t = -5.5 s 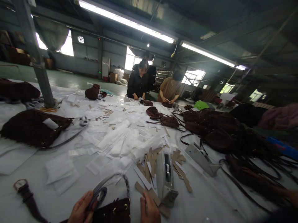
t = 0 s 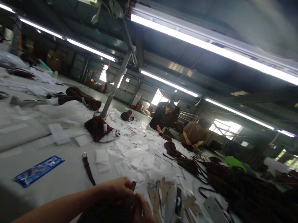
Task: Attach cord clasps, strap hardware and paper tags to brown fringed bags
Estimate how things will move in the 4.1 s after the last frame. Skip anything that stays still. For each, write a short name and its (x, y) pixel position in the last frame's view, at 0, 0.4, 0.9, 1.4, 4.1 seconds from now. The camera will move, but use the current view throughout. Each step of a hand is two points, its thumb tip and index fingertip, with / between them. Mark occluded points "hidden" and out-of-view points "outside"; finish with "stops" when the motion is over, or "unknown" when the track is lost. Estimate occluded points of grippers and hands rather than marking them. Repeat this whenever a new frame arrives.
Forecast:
brown fringed bag with straps: (108, 212) (106, 222) outside (109, 221) (120, 196)
left hand: (135, 194)/(130, 197) (131, 199)/(133, 205) (133, 193)/(128, 203) (137, 181)/(132, 190) (130, 165)/(126, 173)
right hand: (138, 197)/(136, 192) (135, 193)/(132, 193) (131, 205)/(131, 193) (133, 197)/(130, 192) (156, 198)/(160, 190)

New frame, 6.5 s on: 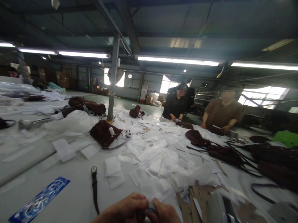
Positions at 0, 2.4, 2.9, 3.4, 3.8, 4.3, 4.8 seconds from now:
brown fringed bag with straps: (145, 217) outside outside outside outside outside outside
left hand: (148, 198)/(145, 205) (154, 214)/(150, 216) (123, 157)/(131, 154) (147, 213)/(148, 209) (150, 208)/(150, 207) outside outside

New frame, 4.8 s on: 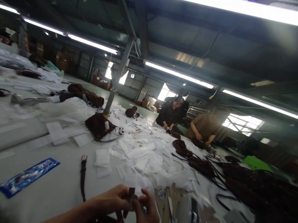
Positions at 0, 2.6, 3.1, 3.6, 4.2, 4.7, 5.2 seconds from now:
brown fringed bag with straps: (109, 219) outside (114, 212) (96, 216) outside (116, 204) (110, 200)
left hand: (136, 209)/(139, 210) (121, 184)/(115, 191) (122, 197)/(121, 203) (126, 194)/(120, 201) (130, 199)/(128, 204) (120, 187)/(118, 193) (122, 191)/(120, 195)

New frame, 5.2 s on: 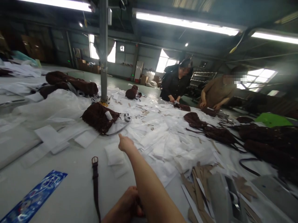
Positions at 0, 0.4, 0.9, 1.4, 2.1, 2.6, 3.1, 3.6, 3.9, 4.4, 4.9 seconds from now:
brown fringed bag with straps: (137, 212) (149, 218) outside outside outside outside outside outside outside outside outside
left hand: (149, 198)/(148, 202) (152, 195)/(153, 201) (156, 213)/(154, 215) (161, 216)/(155, 221) (155, 217)/outside (151, 205)/(148, 217) unknown
right hand: (117, 145)/(119, 137) (139, 155)/(138, 147) (146, 199)/(144, 175) (161, 222)/(154, 220) outside (160, 216)/(155, 222) outside outside outside outside outside

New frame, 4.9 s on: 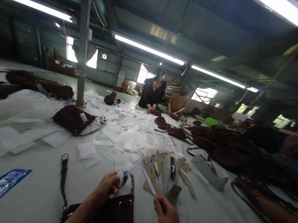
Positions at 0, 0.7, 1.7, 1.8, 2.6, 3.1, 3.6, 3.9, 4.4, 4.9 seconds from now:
brown fringed bag with straps: (108, 211) (105, 205) (108, 205) (108, 205) (108, 207) (100, 205) (93, 200) (95, 197) (90, 157) (89, 157)
piece of clear tape: (155, 196) (122, 176) (122, 175) (122, 175) hidden hidden hidden hidden hidden hidden
left hand: (121, 175)/(120, 179) (124, 176)/(123, 179) (121, 168)/(120, 176) (122, 168)/(119, 176) (122, 166)/(123, 168) (122, 172)/(123, 172) (73, 164)/(70, 157) (72, 160)/(72, 157) (92, 154)/(92, 161) (87, 154)/(93, 162)
right hand: (156, 198)/(154, 203) (123, 175)/(122, 187) (120, 178)/(118, 183) (121, 177)/(117, 182) (123, 169)/(120, 171) (125, 167)/(121, 163) (122, 175)/(121, 167) (123, 179)/(121, 172) (131, 148)/(131, 150) (130, 144)/(129, 149)

